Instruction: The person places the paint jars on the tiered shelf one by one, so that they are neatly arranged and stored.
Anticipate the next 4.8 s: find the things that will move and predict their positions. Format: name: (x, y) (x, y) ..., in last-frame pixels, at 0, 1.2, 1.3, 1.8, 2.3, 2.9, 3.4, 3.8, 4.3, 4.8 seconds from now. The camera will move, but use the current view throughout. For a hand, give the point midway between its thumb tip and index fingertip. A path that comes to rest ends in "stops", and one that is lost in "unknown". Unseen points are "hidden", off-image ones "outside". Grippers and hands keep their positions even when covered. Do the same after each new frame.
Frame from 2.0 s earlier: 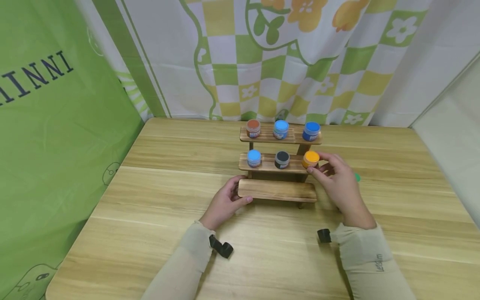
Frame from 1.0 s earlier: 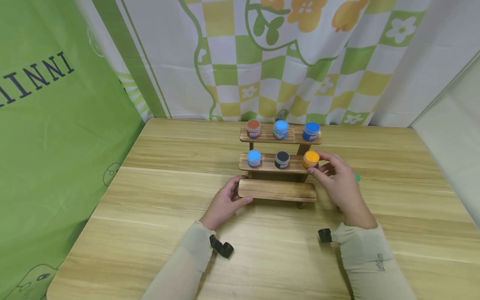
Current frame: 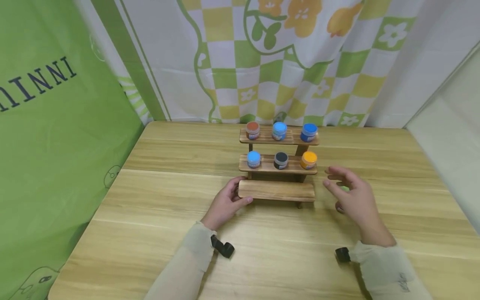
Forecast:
purple paint jar: (339, 208) (339, 208) (339, 208) (344, 205) (344, 203) (329, 198) (311, 193) (295, 193) (279, 191) (269, 190)
right hand: (327, 173) (346, 194) (345, 195) (342, 202) (342, 200) (328, 196) (309, 191) (295, 191) (280, 191) (270, 189)

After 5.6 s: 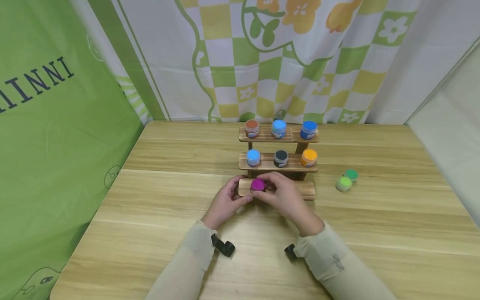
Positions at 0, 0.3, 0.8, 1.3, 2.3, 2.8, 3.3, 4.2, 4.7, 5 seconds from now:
right hand: (258, 186) (256, 186) (256, 186) (258, 185) (280, 189) (294, 187) (308, 184) (333, 179) (336, 179) (338, 180)

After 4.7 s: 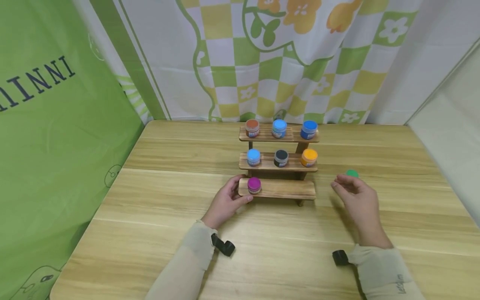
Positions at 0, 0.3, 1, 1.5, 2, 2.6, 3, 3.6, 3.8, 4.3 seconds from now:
lime green paint jar: hidden hidden (343, 183) (344, 183) (344, 183) (343, 182) (342, 181) (330, 182) (325, 183) (313, 185)
right hand: (337, 179) (338, 180) (346, 179) (346, 181) (347, 181) (346, 181) (345, 178) (333, 181) (329, 182) (316, 184)

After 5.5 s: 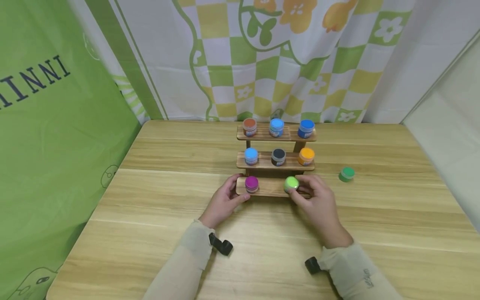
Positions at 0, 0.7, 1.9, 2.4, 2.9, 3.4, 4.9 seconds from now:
lime green paint jar: (291, 184) (281, 184) stops
right hand: (294, 184) (284, 185) (286, 186) (303, 184) (314, 176) (326, 167) (348, 164)

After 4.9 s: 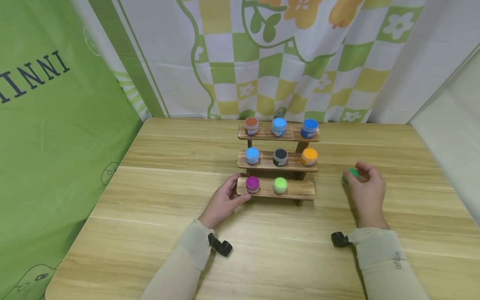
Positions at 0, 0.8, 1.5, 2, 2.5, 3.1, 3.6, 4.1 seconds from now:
dark green paint jar: (350, 175) (350, 175) (342, 178) (331, 183) (321, 185) (310, 186) stops
right hand: (352, 166) (352, 169) (344, 175) (332, 180) (322, 184) (313, 186) stops

